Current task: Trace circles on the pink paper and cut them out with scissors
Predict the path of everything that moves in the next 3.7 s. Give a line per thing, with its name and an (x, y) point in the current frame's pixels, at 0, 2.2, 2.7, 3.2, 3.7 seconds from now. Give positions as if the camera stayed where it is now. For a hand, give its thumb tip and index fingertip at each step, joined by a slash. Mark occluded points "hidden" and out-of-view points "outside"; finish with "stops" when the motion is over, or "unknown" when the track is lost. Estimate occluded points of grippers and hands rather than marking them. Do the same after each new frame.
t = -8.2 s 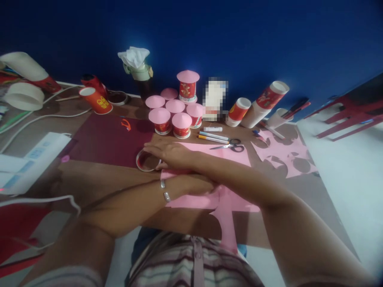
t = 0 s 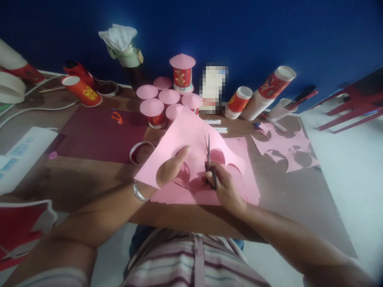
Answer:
pink paper sheet with circular cutouts: (189, 150) (186, 147) (181, 147) (181, 147) hidden
left hand: (182, 157)/(184, 147) (173, 152)/(179, 144) (176, 150)/(180, 145) (181, 149)/(182, 148) unknown
right hand: (205, 169)/(203, 169) (205, 171)/(202, 171) (206, 172)/(203, 172) (207, 172)/(204, 173) (207, 173)/(207, 176)

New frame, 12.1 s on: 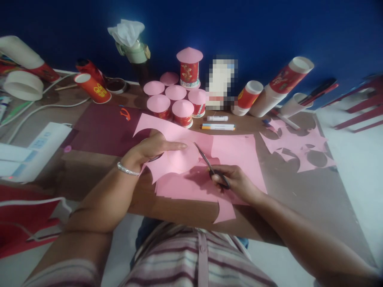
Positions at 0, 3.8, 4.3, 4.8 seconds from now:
pink paper sheet with circular cutouts: (177, 151) (175, 156) (182, 151) (189, 146)
left hand: (185, 149)/(162, 146) (186, 159)/(159, 151) unknown
right hand: (210, 176)/(205, 175) (205, 179)/(198, 173) (206, 181)/(199, 174) (218, 172)/(209, 169)

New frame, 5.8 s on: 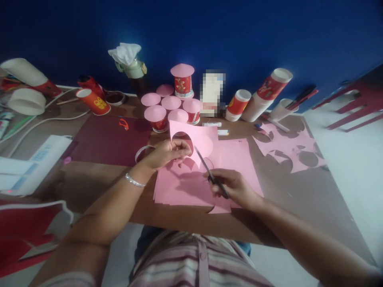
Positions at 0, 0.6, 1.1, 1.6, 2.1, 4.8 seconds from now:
black-handled scissors: (209, 173) (214, 132) (217, 131) (196, 149) (196, 153) (217, 158)
pink paper sheet with circular cutouts: (196, 147) (201, 162) (203, 160) (198, 150) (192, 141) hidden
left hand: (192, 153)/(188, 153) (184, 144)/(181, 146) (170, 121)/(176, 126) unknown
right hand: (208, 187)/(203, 177) (212, 141)/(206, 126) (215, 136)/(216, 130) (210, 151)/(201, 145) (201, 160)/(196, 152) (214, 166)/(208, 159)

